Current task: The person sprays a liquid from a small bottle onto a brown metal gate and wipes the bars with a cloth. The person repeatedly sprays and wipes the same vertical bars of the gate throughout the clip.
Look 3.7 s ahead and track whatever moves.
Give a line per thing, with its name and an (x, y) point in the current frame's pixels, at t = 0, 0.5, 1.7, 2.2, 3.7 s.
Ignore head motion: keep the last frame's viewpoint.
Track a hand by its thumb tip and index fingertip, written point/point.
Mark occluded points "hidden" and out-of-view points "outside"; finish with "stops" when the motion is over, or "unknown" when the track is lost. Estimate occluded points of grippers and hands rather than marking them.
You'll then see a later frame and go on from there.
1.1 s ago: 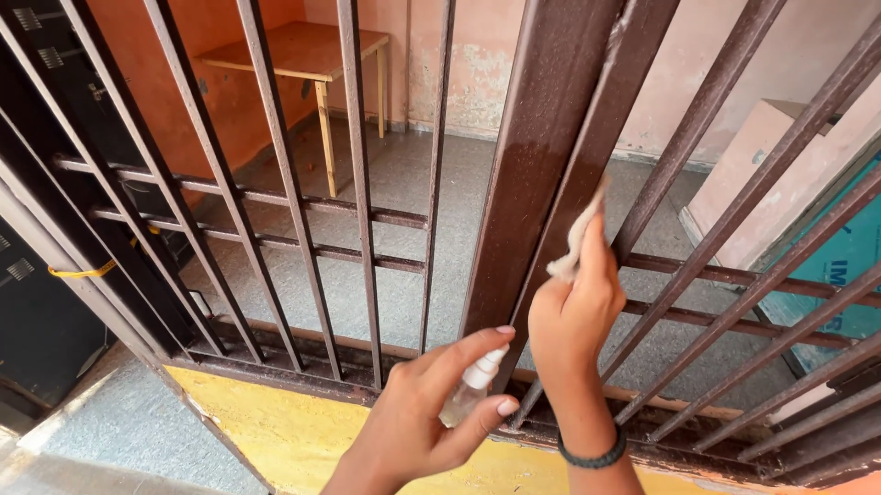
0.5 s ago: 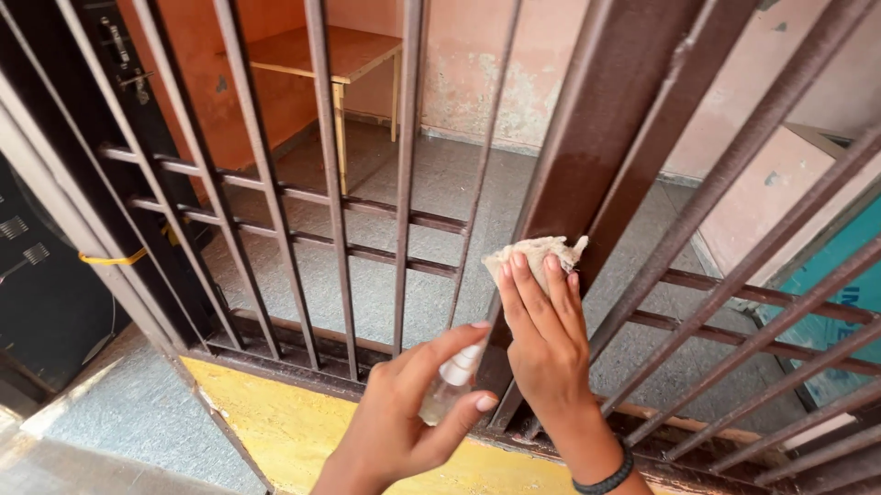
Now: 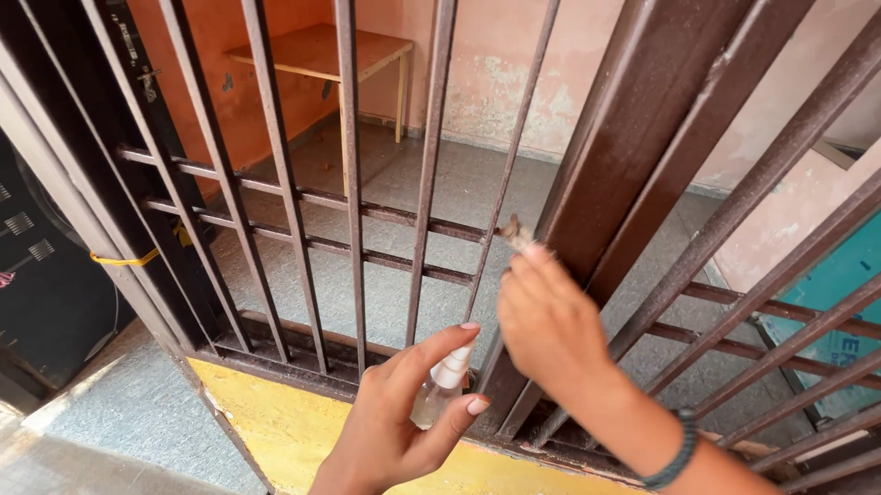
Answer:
small clear spray bottle: (439, 392) (450, 392) (488, 394) (477, 387) (540, 272)
beige cloth: (519, 239) (560, 270) (621, 226) (590, 306) (653, 169)
left hand: (483, 399)/(472, 326) (493, 403)/(481, 328) (530, 406)/(515, 336) (541, 423)/(493, 309) (609, 295)/(569, 221)
right hand: (501, 297)/(506, 272) (550, 319)/(529, 297) (619, 258)/(621, 213) (598, 333)/(605, 283) (602, 213)/(604, 176)

